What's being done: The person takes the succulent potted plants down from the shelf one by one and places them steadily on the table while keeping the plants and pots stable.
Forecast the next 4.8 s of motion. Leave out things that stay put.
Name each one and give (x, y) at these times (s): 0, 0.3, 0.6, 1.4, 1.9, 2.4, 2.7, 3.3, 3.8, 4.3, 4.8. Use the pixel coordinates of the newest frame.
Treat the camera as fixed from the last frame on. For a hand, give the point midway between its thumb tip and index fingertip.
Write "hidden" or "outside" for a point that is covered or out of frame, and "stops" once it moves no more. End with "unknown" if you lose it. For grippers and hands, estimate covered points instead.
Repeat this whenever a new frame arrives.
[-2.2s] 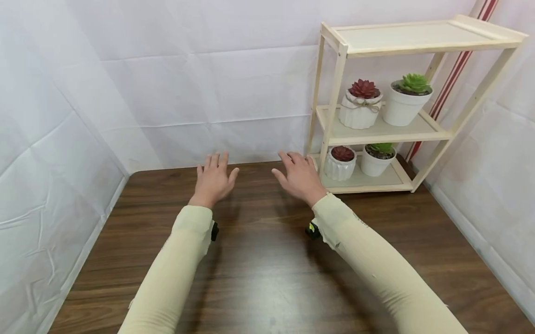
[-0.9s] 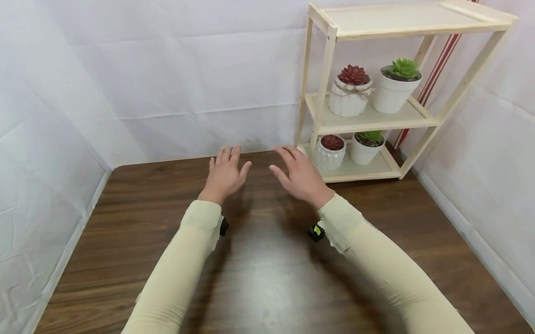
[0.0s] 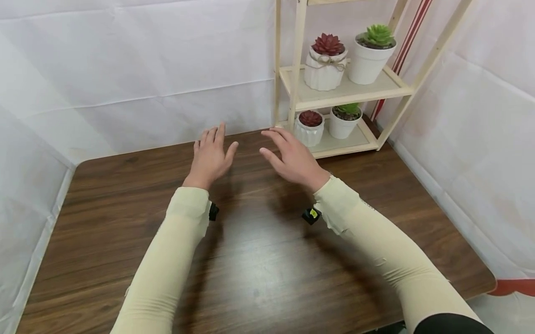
right hand: (264, 143) (270, 142) (275, 140) (292, 135) (301, 131) (318, 124) (323, 120) (342, 113) (353, 110) (367, 107) (386, 103)

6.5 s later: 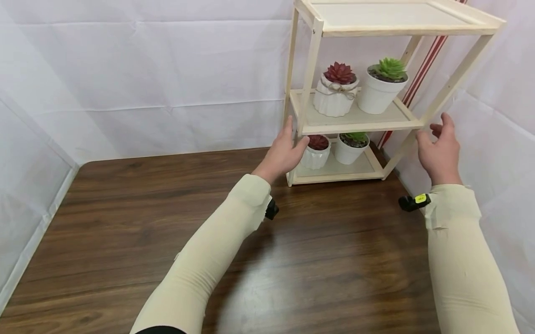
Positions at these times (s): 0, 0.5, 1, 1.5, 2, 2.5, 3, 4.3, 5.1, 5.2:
right hand: (429, 121) (416, 116) (411, 117) stops

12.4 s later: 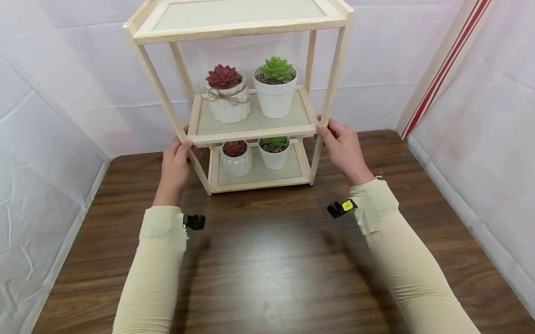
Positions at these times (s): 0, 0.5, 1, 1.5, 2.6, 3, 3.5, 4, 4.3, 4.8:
right hand: (318, 122) (318, 122) (317, 122) (317, 123) (317, 126) (322, 129) (318, 132) (308, 125) (304, 121) (297, 115)

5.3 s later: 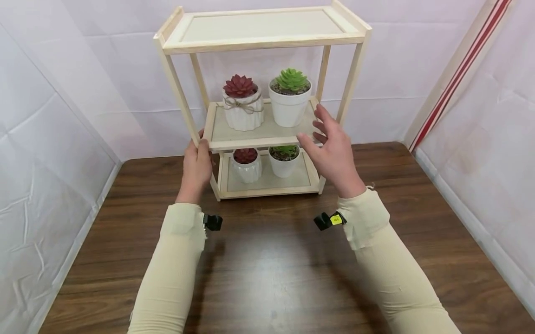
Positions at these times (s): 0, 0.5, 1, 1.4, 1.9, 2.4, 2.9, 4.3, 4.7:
right hand: (309, 121) (308, 117) (306, 113) (306, 109) (305, 104) (303, 101) (303, 97) (298, 91) (293, 92)

